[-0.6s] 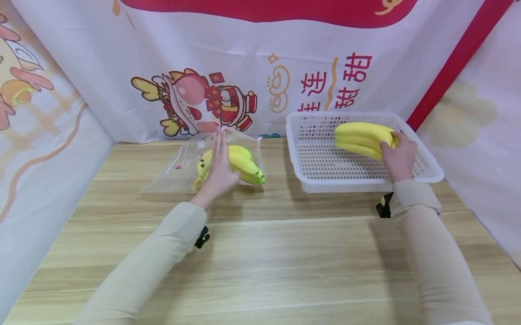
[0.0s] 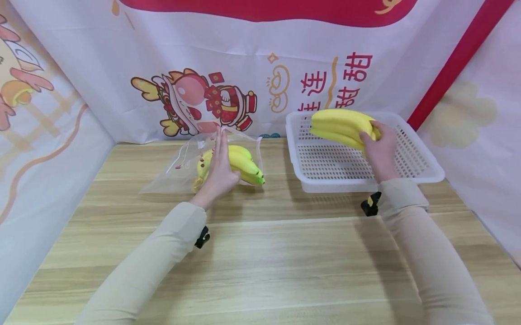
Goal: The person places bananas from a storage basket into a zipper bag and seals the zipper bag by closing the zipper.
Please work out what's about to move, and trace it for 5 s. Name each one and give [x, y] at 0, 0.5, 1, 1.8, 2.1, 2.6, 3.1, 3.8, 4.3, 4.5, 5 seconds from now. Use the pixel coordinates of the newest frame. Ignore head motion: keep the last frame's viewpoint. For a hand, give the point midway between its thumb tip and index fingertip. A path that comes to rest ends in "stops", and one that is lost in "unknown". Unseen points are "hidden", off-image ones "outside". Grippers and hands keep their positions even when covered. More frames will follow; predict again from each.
yellow banana bunch: [344, 127] [314, 125] [286, 130] [266, 136] [263, 138] [257, 139] [253, 138] [250, 138] [245, 139] [244, 138] [241, 136]
right hand: [363, 124] [334, 122] [305, 129] [281, 138] [283, 137] [272, 143] [272, 141] [267, 141] [258, 142] [255, 141] [251, 137]

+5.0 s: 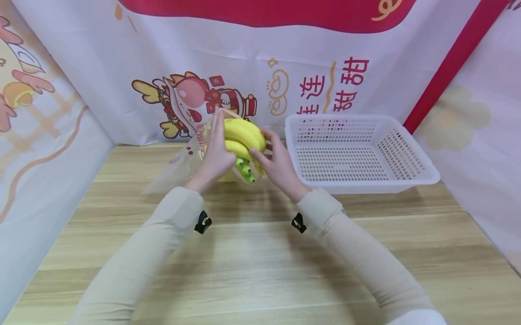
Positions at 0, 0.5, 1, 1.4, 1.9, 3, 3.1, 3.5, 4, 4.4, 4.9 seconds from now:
clear plastic zipper bag: [201, 159] [208, 155] [221, 152] [227, 148] [231, 148] [245, 146] [245, 145] [244, 145] [243, 145] [242, 148] [244, 150]
yellow banana bunch: [242, 137] [237, 137] [236, 136] [230, 139] [230, 135] [248, 133] [250, 132] hidden hidden hidden hidden
yellow banana bunch with green tips: [238, 170] [232, 169] [231, 169] [233, 167] [236, 164] [247, 162] [248, 161] [248, 158] [247, 156] [246, 160] [246, 164]
left hand: [222, 133] [219, 124] [218, 118] [216, 114] [208, 115] [202, 136] [200, 131] [194, 117] [190, 116] [192, 119] [201, 119]
right hand: [252, 139] [248, 135] [254, 138] [251, 136] [264, 123] [280, 110] [281, 107] [289, 103] [293, 108] stops

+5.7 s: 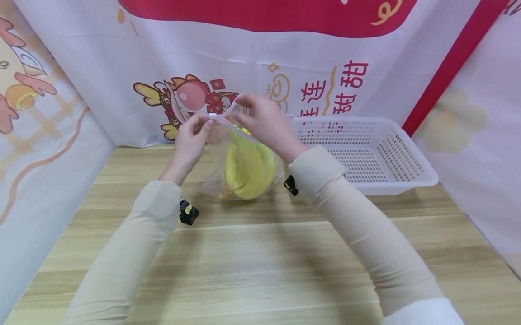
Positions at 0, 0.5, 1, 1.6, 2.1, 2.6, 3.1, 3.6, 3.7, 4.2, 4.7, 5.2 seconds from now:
clear plastic zipper bag: [246, 155] [245, 156] [245, 156] [245, 157] [246, 158] [246, 159] [247, 160] [247, 160] [247, 160] [244, 161] [244, 163] [245, 166]
left hand: [210, 120] [215, 122] [217, 121] [214, 121] [207, 120] [208, 119] [222, 120] [216, 120] stops
right hand: [229, 108] [217, 115] [216, 122] [216, 124] [219, 127] [226, 124] [227, 123] [226, 125] [226, 125] [225, 130] stops

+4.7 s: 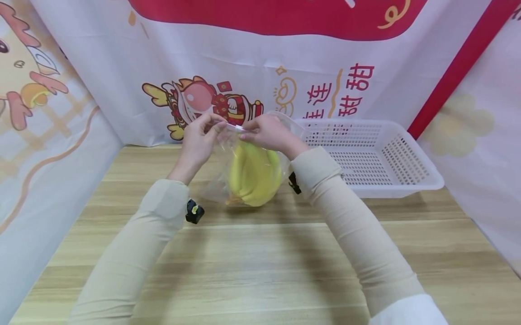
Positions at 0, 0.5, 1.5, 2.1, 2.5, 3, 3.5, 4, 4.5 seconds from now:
right hand: [236, 136] [236, 133] [229, 126] [238, 130] [238, 132] [237, 132] [238, 132] [237, 132] [233, 133]

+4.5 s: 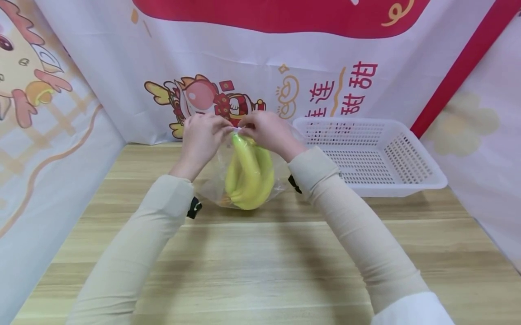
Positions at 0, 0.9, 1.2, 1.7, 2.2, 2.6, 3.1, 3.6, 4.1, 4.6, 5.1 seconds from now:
clear plastic zipper bag: [247, 167] [245, 168] [247, 168] [245, 169] [242, 169] [241, 168] [240, 167] stops
yellow banana bunch with green tips: [250, 173] [250, 175] [250, 176] [246, 176] [245, 175] [244, 174] [242, 173] [238, 171] stops
left hand: [229, 128] [228, 130] [229, 131] [229, 129] [225, 128] [221, 127] [217, 125] [211, 125] [207, 124] stops
right hand: [235, 131] [235, 136] [233, 141] [233, 137] [233, 135] [237, 138] [241, 137] [245, 137] [250, 138] [259, 139] [259, 138]

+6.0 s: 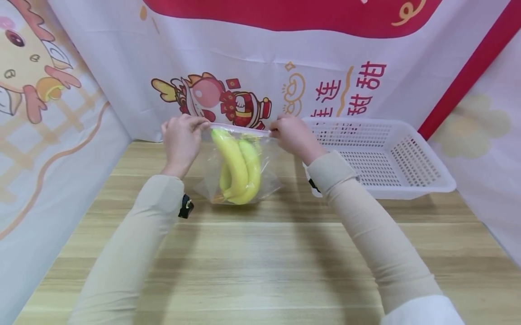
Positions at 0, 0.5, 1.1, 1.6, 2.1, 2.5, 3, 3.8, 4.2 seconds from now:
clear plastic zipper bag: [239, 164] [238, 163] [238, 162] [236, 160] [236, 153] [235, 151] [233, 150] [233, 147] [231, 144]
yellow banana bunch with green tips: [239, 167] [236, 165] [236, 165] [236, 162] [234, 154] [233, 153] [232, 151] [231, 148] [231, 146]
left hand: [206, 123] [200, 123] [191, 120] [187, 126] [198, 129] [206, 133] [210, 136] [213, 136] [214, 133]
right hand: [265, 134] [282, 133] [281, 135] [279, 136] [273, 138] [266, 140] [256, 145] [240, 153] [238, 160]

